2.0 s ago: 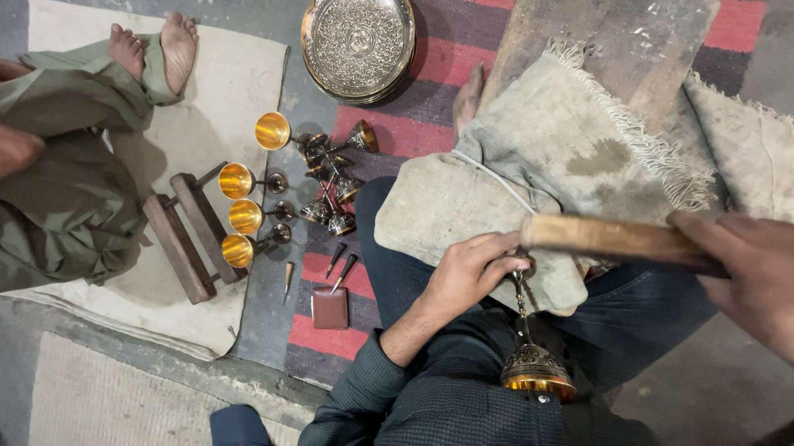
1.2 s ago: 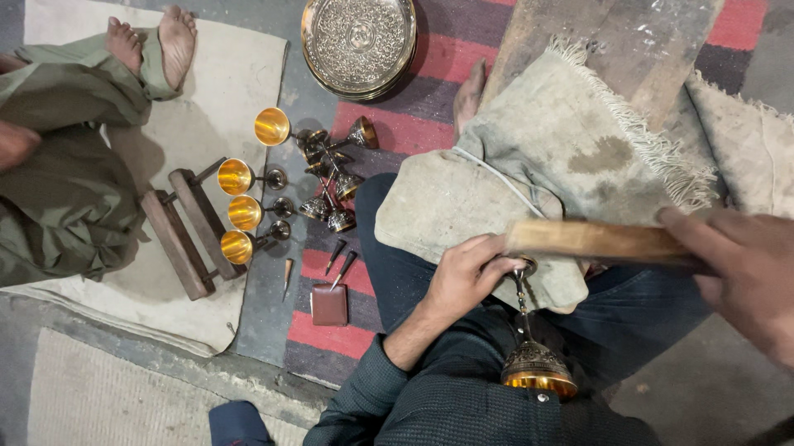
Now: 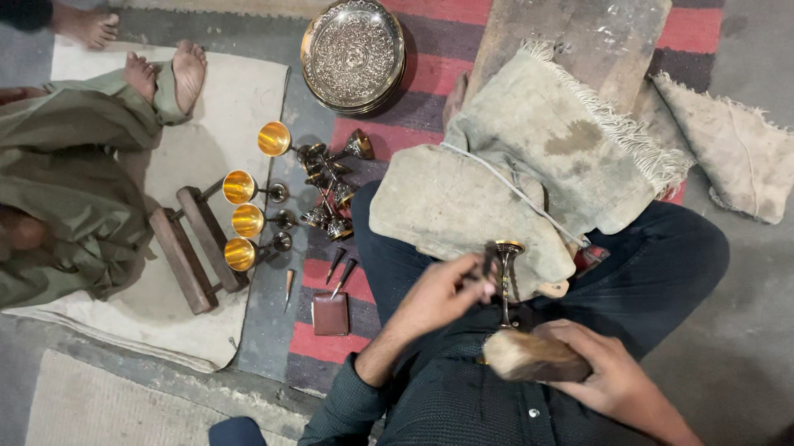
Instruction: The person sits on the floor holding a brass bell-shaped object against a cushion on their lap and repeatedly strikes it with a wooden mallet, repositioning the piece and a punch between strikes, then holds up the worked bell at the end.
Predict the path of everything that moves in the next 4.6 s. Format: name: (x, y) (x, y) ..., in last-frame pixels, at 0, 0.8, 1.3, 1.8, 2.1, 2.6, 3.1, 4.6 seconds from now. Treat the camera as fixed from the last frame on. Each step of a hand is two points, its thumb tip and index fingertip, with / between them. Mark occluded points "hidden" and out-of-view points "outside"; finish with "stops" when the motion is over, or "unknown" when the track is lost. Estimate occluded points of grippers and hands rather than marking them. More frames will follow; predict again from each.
wooden mallet stick: (536, 357) (613, 262) (676, 246) (619, 230) (643, 210) (621, 207) (615, 224) (704, 263)
dark metal punch: (488, 266) (535, 233) (540, 233) (531, 234) (528, 230) (524, 225) (524, 227) (535, 240)
left hand: (486, 285)/(491, 270) (532, 253)/(540, 221) (533, 253)/(541, 223) (528, 254)/(530, 229) (526, 254)/(523, 224) (524, 254)/(519, 223) (524, 255)/(520, 226) (528, 259)/(541, 226)
right hand: (551, 383)/(548, 335) (624, 305)/(648, 263) (663, 269)/(700, 226) (666, 266)/(657, 215) (647, 243)/(648, 192) (647, 248)/(644, 200) (666, 260)/(652, 207) (659, 291)/(693, 265)

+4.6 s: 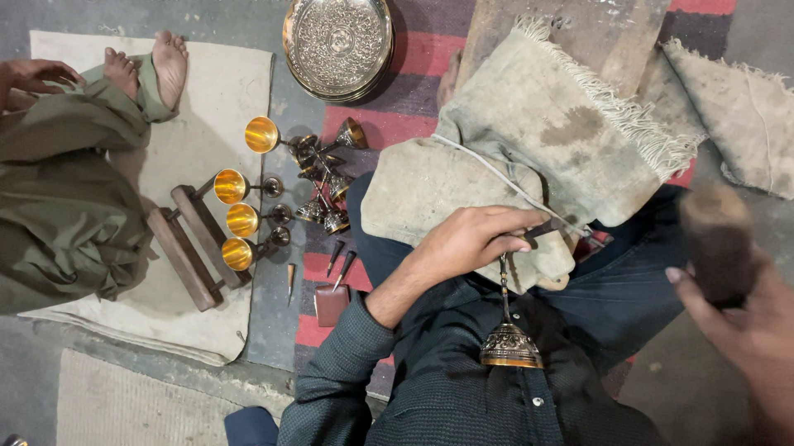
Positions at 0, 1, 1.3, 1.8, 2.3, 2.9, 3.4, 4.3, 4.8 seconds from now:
wooden mallet stick: (717, 245) (681, 229) (649, 231) (656, 207) (628, 219) (524, 395) (595, 219) (590, 234) (602, 218)
dark metal punch: (537, 230) (532, 227) (528, 226) (528, 225) (520, 225) (456, 229) (503, 239) stops
left hand: (529, 250)/(543, 215) (524, 252)/(531, 216) (522, 251)/(526, 216) (522, 250)/(526, 214) (521, 249)/(520, 214) (479, 250)/(468, 230) (513, 248)/(504, 231) (503, 246)/(502, 224) (506, 246)/(497, 223)
right hand: (668, 276)/(705, 248) (672, 263)/(689, 211) (683, 270)/(678, 208) (683, 248)/(689, 188) (680, 256)/(666, 198) (552, 386)/(513, 353) (623, 263)/(638, 209) (682, 260)/(643, 197) (664, 250)/(642, 185)

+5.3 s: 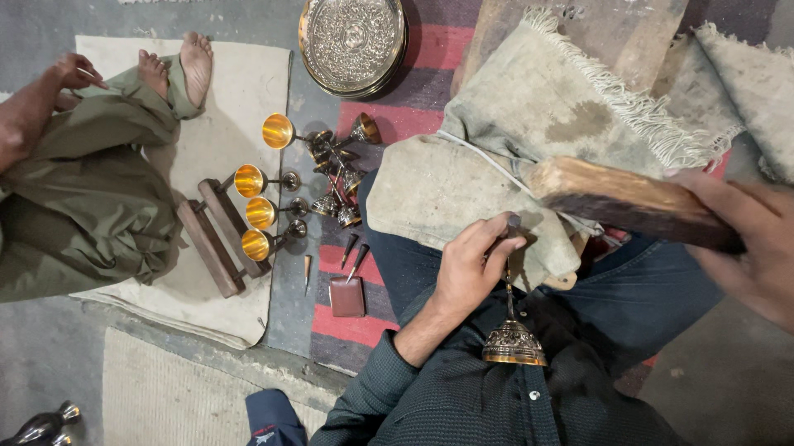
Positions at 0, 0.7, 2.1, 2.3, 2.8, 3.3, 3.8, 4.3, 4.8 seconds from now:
wooden mallet stick: (633, 202) (622, 209) (526, 384) (505, 383) (524, 356) (595, 322) (626, 218) (663, 196) (663, 214)
dark metal punch: (512, 225) (514, 227) (492, 316) (486, 315) (469, 236) (508, 215) (519, 223) (526, 224) (531, 224)
left hand: (517, 243)/(509, 218) (518, 244)/(508, 219) (486, 348)/(494, 317) (485, 346)/(485, 316) (477, 260)/(477, 240) (518, 240)/(512, 206) (527, 242)/(518, 213) (529, 246)/(523, 215) (533, 247)/(529, 213)
right hand: (695, 248)/(667, 183) (697, 242)/(661, 176) (563, 380)/(544, 334) (557, 375)/(535, 327) (556, 367)/(542, 312) (583, 366)/(586, 324) (680, 263)/(676, 203) (736, 247)/(705, 173) (761, 249)/(716, 185)

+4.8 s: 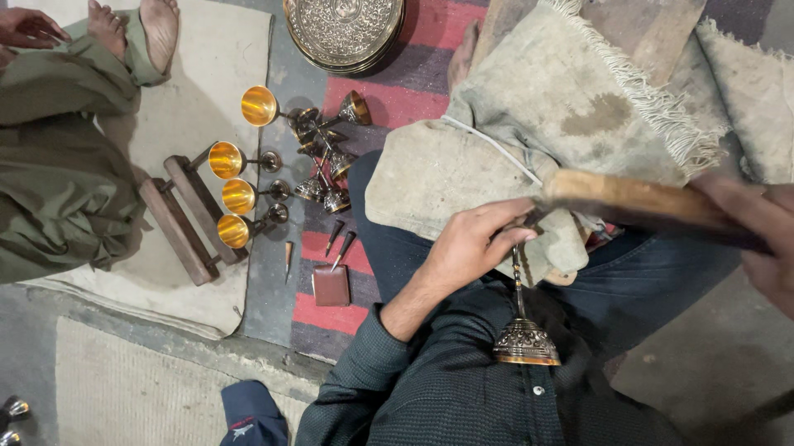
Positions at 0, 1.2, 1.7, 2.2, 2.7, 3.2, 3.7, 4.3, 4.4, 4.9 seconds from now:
wooden mallet stick: (654, 208) (669, 187) (650, 187) (647, 199) (548, 386) (483, 389) (649, 239) (693, 186) (636, 208) (666, 173)
engraved bell-shaped brass goblet: (522, 320) (522, 321) (522, 321) (520, 321) (518, 313) (509, 302) (516, 311) (515, 319) stops
dark metal punch: (531, 216) (520, 216) (528, 215) (533, 214) (493, 271) (485, 281) (537, 207) (535, 214) (530, 216) (527, 212)
left hand: (533, 239)/(530, 204) (526, 236)/(520, 207) (533, 236)/(520, 204) (535, 235)/(527, 202) (499, 300)/(494, 276) (483, 310)/(489, 287) (535, 231)/(535, 196) (534, 237)/(534, 204) (532, 237)/(527, 205) (530, 236)/(520, 200)
right hand: (743, 246)/(708, 182) (708, 225)/(695, 159) (700, 215)/(683, 161) (701, 220)/(674, 174) (569, 378)/(556, 333) (527, 365)/(495, 344) (622, 281)/(656, 234) (698, 244)/(696, 194) (706, 242)/(696, 179) (695, 224)/(674, 160)

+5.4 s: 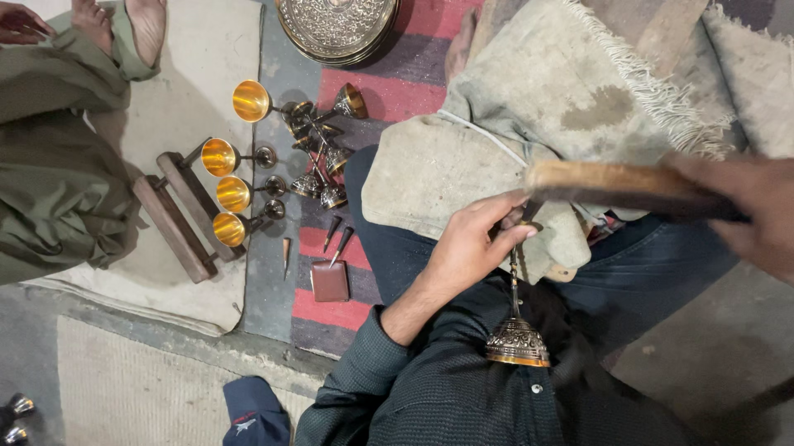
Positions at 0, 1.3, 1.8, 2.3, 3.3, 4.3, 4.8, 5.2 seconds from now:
wooden mallet stick: (633, 190) (657, 191) (613, 204) (644, 226) (654, 211) (645, 195) (649, 188) (642, 196)
dark metal punch: (528, 211) (513, 201) (527, 221) (530, 223) (534, 212) (532, 206) (537, 204) (531, 209)
left hand: (537, 233)/(526, 191) (518, 228)/(513, 190) (530, 236)/(533, 207) (530, 239)/(538, 208) (528, 233)/(532, 199) stops
right hand: (692, 216)/(667, 165) (668, 239)/(686, 176) (683, 251)/(666, 189) (710, 261)/(704, 199) (696, 244)/(713, 176) (711, 231)/(696, 170) (696, 227)/(689, 163) (697, 220)/(684, 176)

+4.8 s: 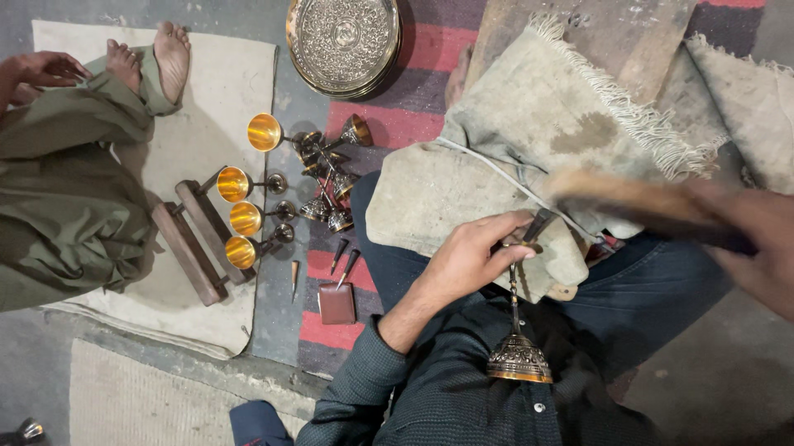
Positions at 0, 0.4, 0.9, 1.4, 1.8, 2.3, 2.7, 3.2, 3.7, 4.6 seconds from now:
wooden mallet stick: (649, 209) (643, 217) (630, 218) (621, 222) (615, 240) (608, 236) (630, 218) (616, 222) (638, 215) (614, 235)
dark metal punch: (537, 225) (531, 231) (510, 239) (507, 245) (510, 242) (513, 240) (515, 238) (514, 240) (513, 235) (488, 229)
left hand: (533, 255)/(531, 217) (535, 257)/(530, 217) (524, 255)/(515, 236) (515, 251)/(508, 236) (509, 252)/(508, 230) (515, 250)/(510, 229) (521, 252)/(512, 231) (521, 253)/(510, 228) (519, 254)/(507, 227) (505, 252)/(494, 226)
right hand: (699, 247)/(685, 184) (698, 240)/(682, 197) (679, 259)/(682, 202) (695, 263)/(667, 194) (712, 272)/(669, 205) (692, 263)/(668, 198) (681, 260)/(659, 192) (709, 256)/(666, 189) (699, 253)/(670, 184) (679, 285)/(662, 217)

